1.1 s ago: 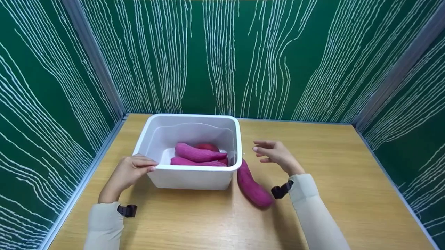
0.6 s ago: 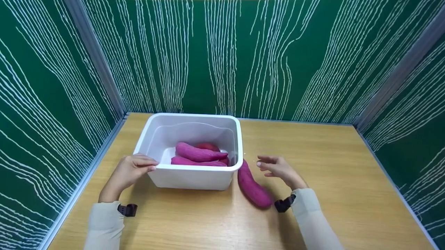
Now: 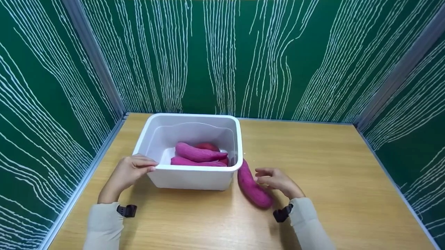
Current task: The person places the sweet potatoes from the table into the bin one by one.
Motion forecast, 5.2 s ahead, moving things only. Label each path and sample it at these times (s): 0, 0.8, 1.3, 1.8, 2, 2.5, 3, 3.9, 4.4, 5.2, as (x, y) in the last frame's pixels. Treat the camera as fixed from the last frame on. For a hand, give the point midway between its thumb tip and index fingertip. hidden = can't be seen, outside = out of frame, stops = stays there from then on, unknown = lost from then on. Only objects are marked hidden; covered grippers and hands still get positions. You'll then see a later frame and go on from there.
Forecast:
purple sweet potato: (251, 187) (251, 188) (252, 188) (252, 188) (252, 188) (252, 187) (252, 186) (254, 177) (256, 173) (256, 162)
right hand: (264, 173) (263, 182) (262, 184) (262, 184) (262, 184) (263, 183) (263, 180) (265, 174) (266, 169) (268, 160)

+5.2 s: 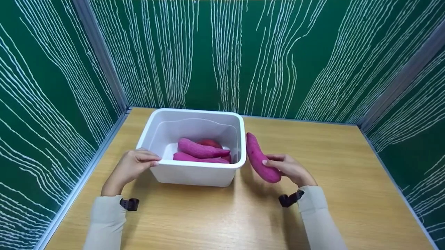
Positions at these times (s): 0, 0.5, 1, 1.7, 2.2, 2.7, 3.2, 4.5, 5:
purple sweet potato: (259, 160) (261, 154) (261, 146) (260, 139) (256, 136) (249, 133) (239, 130) (221, 131) (206, 152)
right hand: (271, 159) (273, 152) (272, 144) (271, 137) (266, 135) (259, 131) (248, 129) (230, 131) (232, 126)

